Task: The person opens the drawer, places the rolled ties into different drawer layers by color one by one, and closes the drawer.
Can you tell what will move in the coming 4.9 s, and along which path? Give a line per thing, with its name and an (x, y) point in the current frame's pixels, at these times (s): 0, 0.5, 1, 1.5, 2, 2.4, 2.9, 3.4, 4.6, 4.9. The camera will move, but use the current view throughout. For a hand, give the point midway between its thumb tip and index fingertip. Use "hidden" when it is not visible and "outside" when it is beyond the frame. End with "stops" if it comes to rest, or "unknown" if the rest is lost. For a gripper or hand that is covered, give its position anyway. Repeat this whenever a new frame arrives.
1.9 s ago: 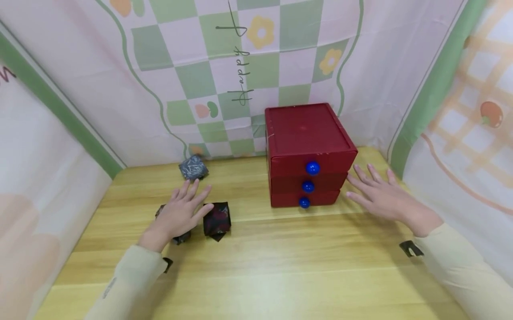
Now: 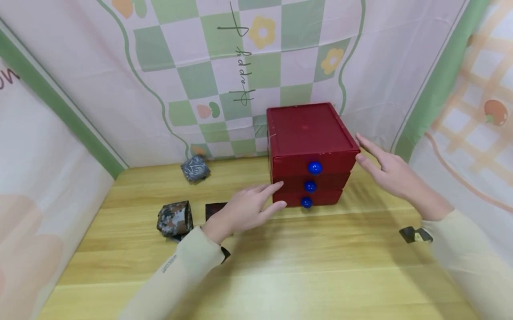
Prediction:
left hand: (295, 194) (314, 192) (328, 185) (330, 175) (337, 175) (337, 175) (338, 175) (338, 176) (342, 188) (343, 192)
right hand: (368, 146) (361, 139) (354, 132) (350, 136) stops

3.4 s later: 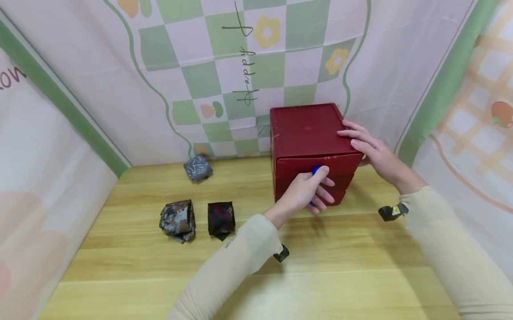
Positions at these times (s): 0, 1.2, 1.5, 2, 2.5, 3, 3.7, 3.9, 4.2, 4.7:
red drawer with blue knob: (319, 165) (321, 172) (322, 173) (323, 177) (324, 180) (327, 184) (329, 193) (329, 193) (331, 196) (331, 198)
left hand: (341, 177) (346, 189) (347, 193) (349, 201) (350, 210) (353, 215) (354, 235) (355, 237) (357, 241) (356, 245)

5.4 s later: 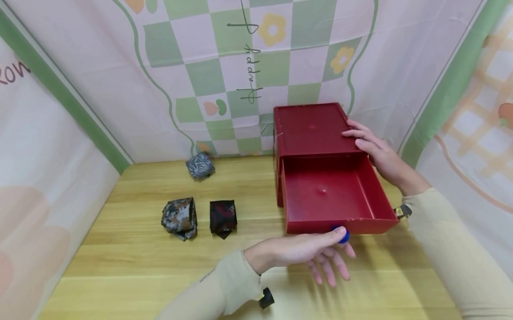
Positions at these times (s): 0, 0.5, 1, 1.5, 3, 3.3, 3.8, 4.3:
left hand: (359, 245) (351, 252) (324, 250) (281, 209) (229, 190) (229, 194) (230, 200) (233, 203)

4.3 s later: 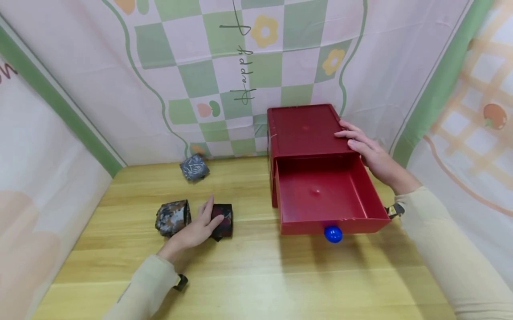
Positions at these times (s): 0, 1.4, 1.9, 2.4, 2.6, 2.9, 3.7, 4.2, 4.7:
rolled black and burgundy tie: (220, 220) (221, 222) (222, 223) (223, 223) (224, 223) (222, 219) (231, 209) (237, 205) (245, 198)
left hand: (227, 204) (236, 214) (235, 213) (237, 216) (238, 216) (237, 210) (243, 200) (249, 196) (257, 189)

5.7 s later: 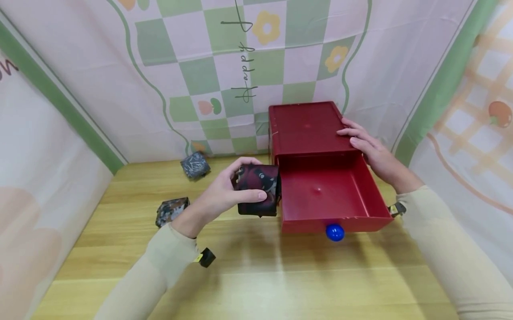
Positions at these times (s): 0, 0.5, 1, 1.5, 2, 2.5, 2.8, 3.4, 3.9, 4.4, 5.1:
rolled black and burgundy tie: (258, 190) (260, 187) (271, 181) (287, 175) (305, 175) (318, 180) (321, 182) (325, 192) (325, 192) (320, 193) (316, 193)
left hand: (273, 179) (274, 177) (286, 170) (302, 163) (320, 164) (334, 168) (339, 171) (342, 186) (341, 186) (338, 184) (333, 175)

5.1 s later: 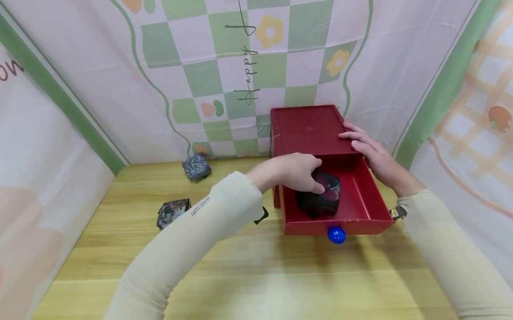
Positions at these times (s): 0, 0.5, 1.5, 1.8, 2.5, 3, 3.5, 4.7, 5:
left hand: (334, 176) (332, 188) (328, 189) (327, 188) (324, 190) (334, 200) (349, 233) (362, 268) (367, 255)

